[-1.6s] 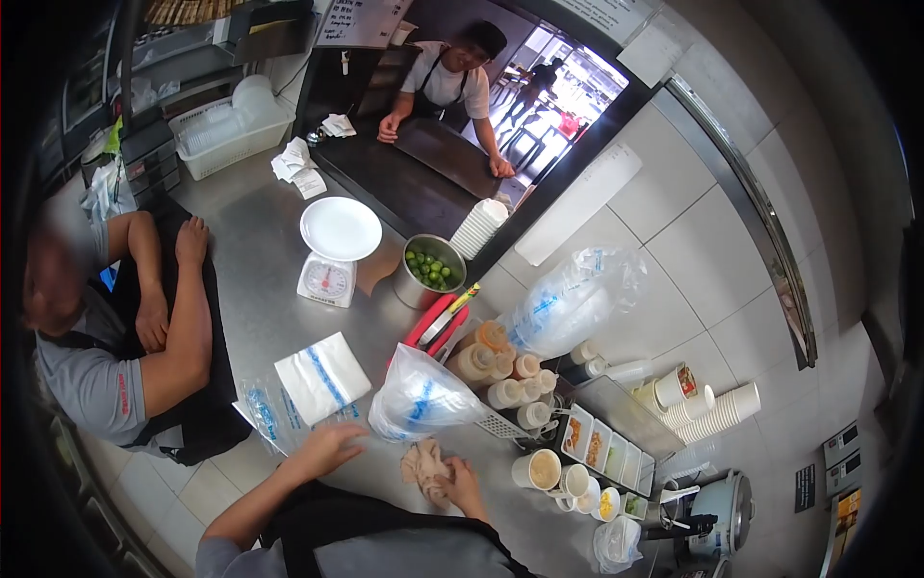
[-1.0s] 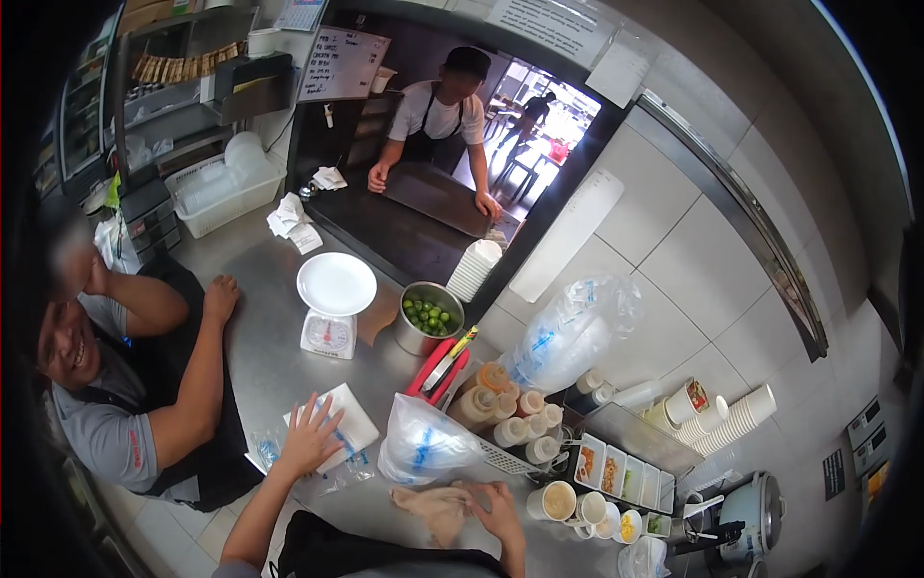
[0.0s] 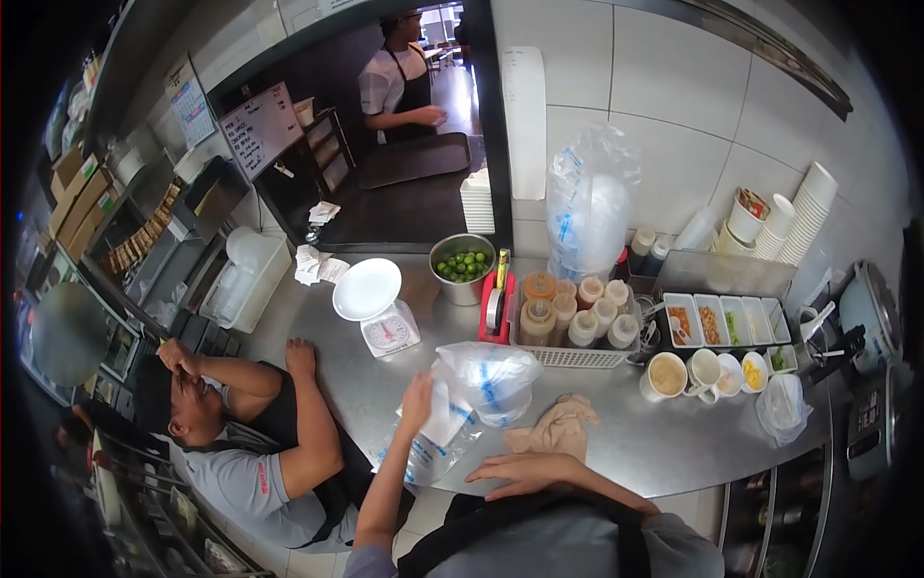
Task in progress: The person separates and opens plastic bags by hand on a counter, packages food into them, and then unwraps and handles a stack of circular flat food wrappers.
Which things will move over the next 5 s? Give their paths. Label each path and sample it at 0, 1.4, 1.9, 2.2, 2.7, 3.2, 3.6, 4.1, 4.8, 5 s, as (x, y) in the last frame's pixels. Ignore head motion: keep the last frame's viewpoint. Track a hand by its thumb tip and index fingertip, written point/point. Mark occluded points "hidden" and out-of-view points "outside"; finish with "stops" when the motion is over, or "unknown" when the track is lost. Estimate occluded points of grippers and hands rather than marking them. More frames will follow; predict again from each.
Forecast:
clear plastic bag: (437, 402) (494, 446) (510, 455) (505, 460) (497, 456) (501, 465) (493, 414) (501, 400) (533, 448) (536, 448)
left hand: (431, 385)/(431, 373) (451, 439)/(446, 435) (466, 439)/(463, 432) (497, 441)/(493, 434) (487, 432)/(491, 435) (442, 456)/(454, 462) (467, 350)/(465, 353) (466, 381)/(464, 371) (469, 409)/(468, 378) (494, 430)/(462, 366)
right hand: (489, 498)/(469, 480) (554, 395)/(560, 401) (574, 434)/(567, 425) (531, 438)/(525, 434) (521, 465)/(514, 471) (561, 446)/(563, 463) (527, 347)/(526, 350) (522, 382)/(523, 371) stops

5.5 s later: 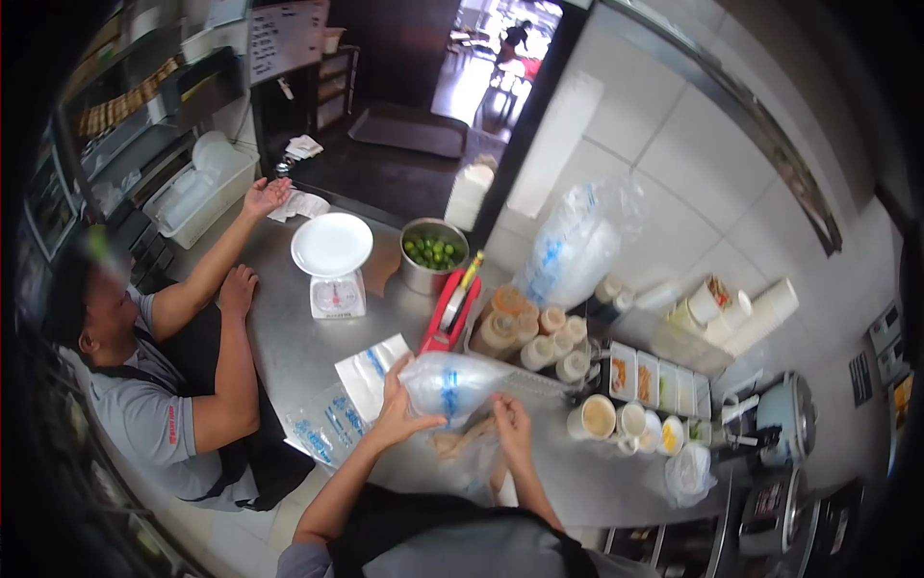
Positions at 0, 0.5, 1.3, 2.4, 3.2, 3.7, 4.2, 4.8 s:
round stack in blue-printed plastic sleeve: (449, 390) (451, 392) (451, 392) (451, 392) (451, 392) (451, 392) (451, 392) (427, 381)
clear plastic bag: (474, 462) (488, 458) (477, 459) (493, 478) (521, 434) (471, 399) (452, 382) (457, 390)
left hand: (446, 425)/(421, 370) (457, 469)/(460, 464) (432, 439)/(429, 438) (434, 443)/(427, 454) (450, 384)/(445, 381) (412, 371)/(408, 361) (410, 383)/(407, 365) (440, 410)/(424, 371)
right hand: (500, 403)/(492, 399) (526, 407)/(476, 415) (475, 451)/(469, 444) (464, 476)/(463, 476) (523, 381)/(518, 379) (481, 369)/(484, 360) (473, 380)/(475, 369) (479, 386)/(479, 375)

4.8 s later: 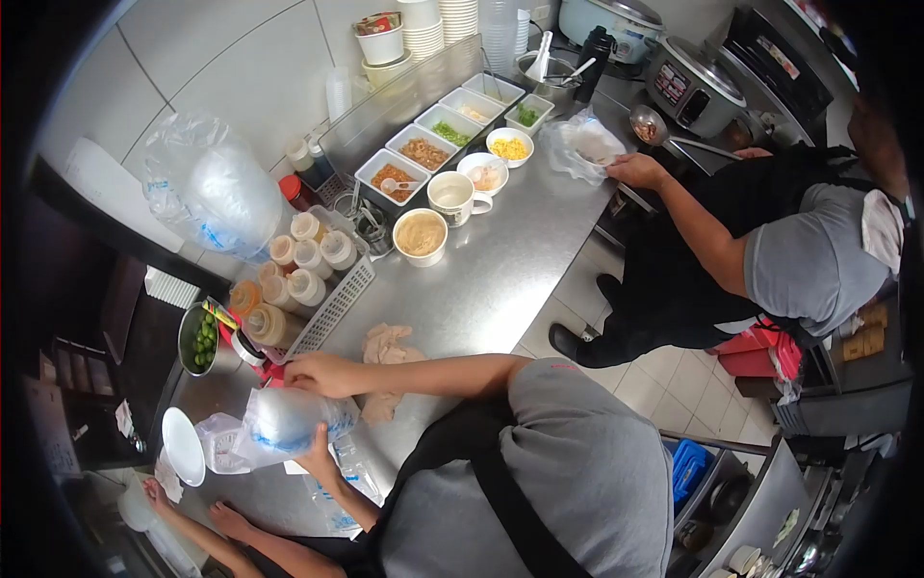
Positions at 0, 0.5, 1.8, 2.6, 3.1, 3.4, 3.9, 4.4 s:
white food container: (589, 147) (589, 147) (600, 150) (605, 142) (596, 167) stops
crumpled clear plastic bag: (580, 144) (580, 144) (600, 135) (595, 136) (606, 129) stops
left hand: (322, 424)/(286, 418) (380, 372)/(336, 365) (569, 151)/(582, 127) (573, 143)/(572, 121) (509, 61)/(445, 29) (452, 408)/(412, 520) (635, 562)/outside (602, 232)/(576, 175)
right hand: (301, 385)/(292, 378) (567, 188)/(578, 181) (628, 167)/(628, 149) (641, 203)/(642, 199) (627, 258)/(629, 247) (590, 259)/(589, 251) (578, 259)/(574, 255) (604, 200)/(604, 197)

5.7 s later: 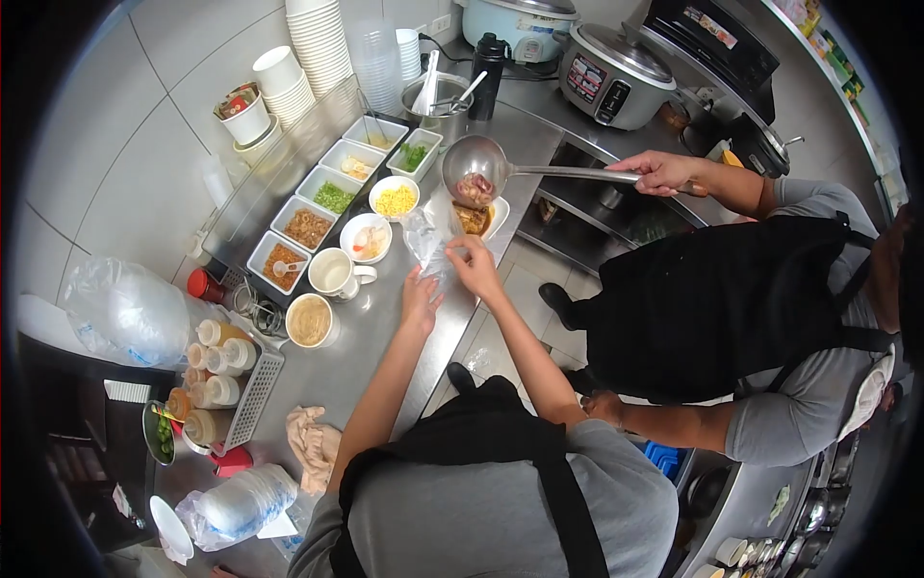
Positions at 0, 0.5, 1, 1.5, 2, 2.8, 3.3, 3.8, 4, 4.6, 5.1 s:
white food container: (476, 217) (476, 217) (476, 217) (476, 217) (476, 217) (476, 217) (459, 221) (466, 214) (471, 198) stops
crumpled clear plastic bag: (429, 243) (433, 243) (441, 249) (441, 249) (454, 255) (462, 198) (450, 226) (453, 208) (459, 196) (464, 207) (472, 195)
left hand: (431, 277)/(418, 266) (418, 270)/(425, 266) (419, 278)/(425, 270) (430, 270)/(408, 240) (454, 210)/(437, 224) (516, 211)/(516, 204) (437, 255)/(436, 250) (430, 235)/(441, 231) (469, 236)/(464, 228) (472, 248)/(471, 251) (455, 216)/(436, 213)
right hand: (451, 254)/(455, 244) (418, 275)/(420, 259) (416, 288)/(416, 275) (466, 303)/(460, 301) (516, 204)/(517, 199) (527, 212)/(521, 209) (473, 198)/(466, 198) (492, 197)/(492, 195) (504, 192)/(504, 189) (499, 197)/(505, 191) (486, 245)/(481, 248)

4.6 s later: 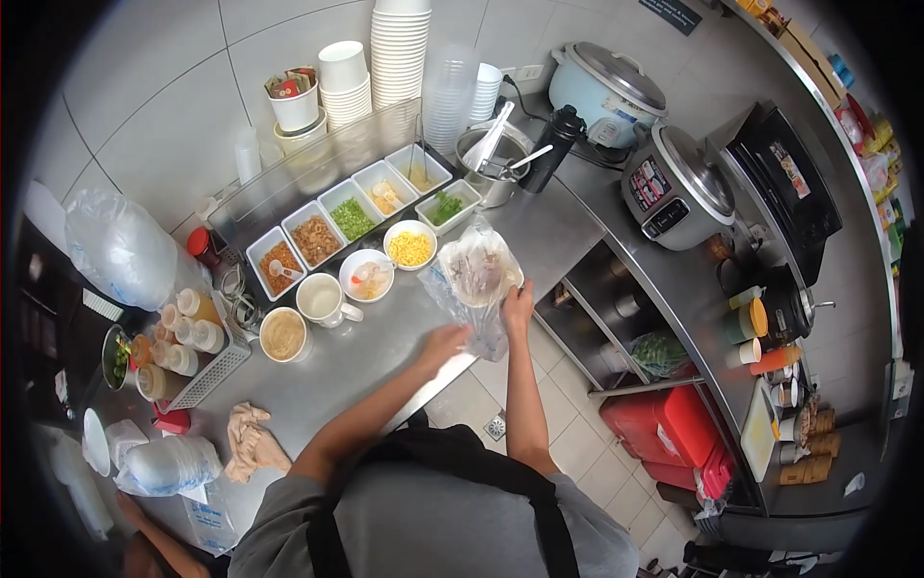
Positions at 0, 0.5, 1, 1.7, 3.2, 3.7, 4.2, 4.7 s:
beige cloth: (253, 441) (253, 441) (253, 441) (253, 441) (246, 455) (246, 461) (224, 492) (176, 548)
white food container: (481, 269) (485, 270) (485, 245) (483, 259) (455, 274) stops
crumpled clear plastic bag: (474, 286) (487, 277) (495, 271) (476, 247) (453, 275) stops
clear plastic bag: hidden hidden hidden hidden hidden (177, 482) (138, 463) (162, 548)
left hand: (466, 329)/(464, 328) (463, 286)/(448, 273) (460, 270)/(440, 248) (461, 278)/(446, 256) (244, 464)/(241, 462) (186, 487)/(171, 472) (130, 478)/(134, 471) (158, 557)/(159, 546)
right hand: (513, 285)/(522, 280) (478, 335)/(474, 334) (532, 301)/(554, 287) (515, 252)/(497, 250) (240, 454)/(227, 442) (234, 459)/(233, 445) (204, 482)/(200, 463) (158, 533)/(144, 517)

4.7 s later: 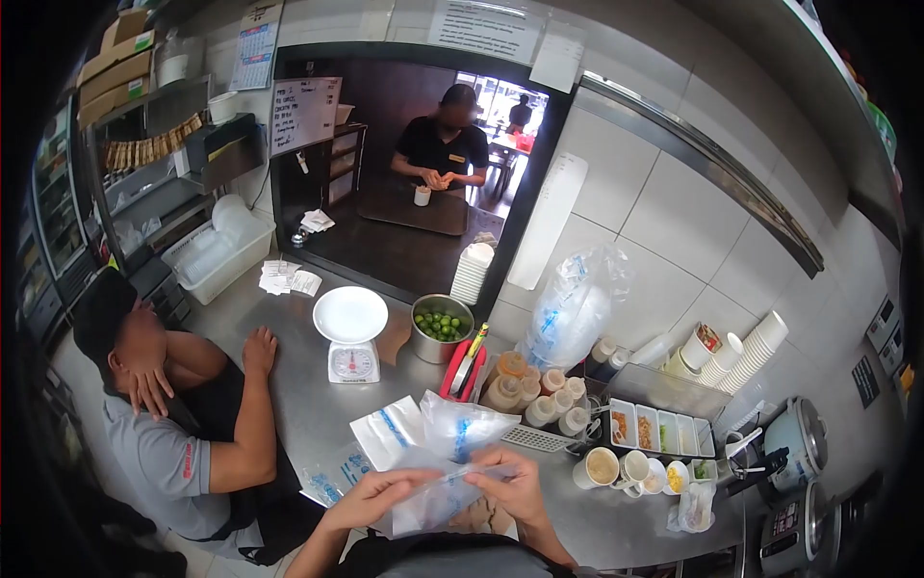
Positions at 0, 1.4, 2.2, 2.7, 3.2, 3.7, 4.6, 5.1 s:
clear plastic bag: (437, 491) (449, 502) outside outside outside (459, 577) (487, 462) (483, 456)
left hand: (417, 489)/(428, 484) (449, 500)/(439, 492) outside outside outside (419, 571)/(425, 571) (445, 415)/(440, 408) (450, 409)/(447, 408)
right hand: (466, 483)/(468, 460) (456, 504)/(457, 487) outside (344, 558)/(344, 567) outside (510, 547)/(502, 554) (512, 418)/(508, 414) (513, 417)/(513, 409)

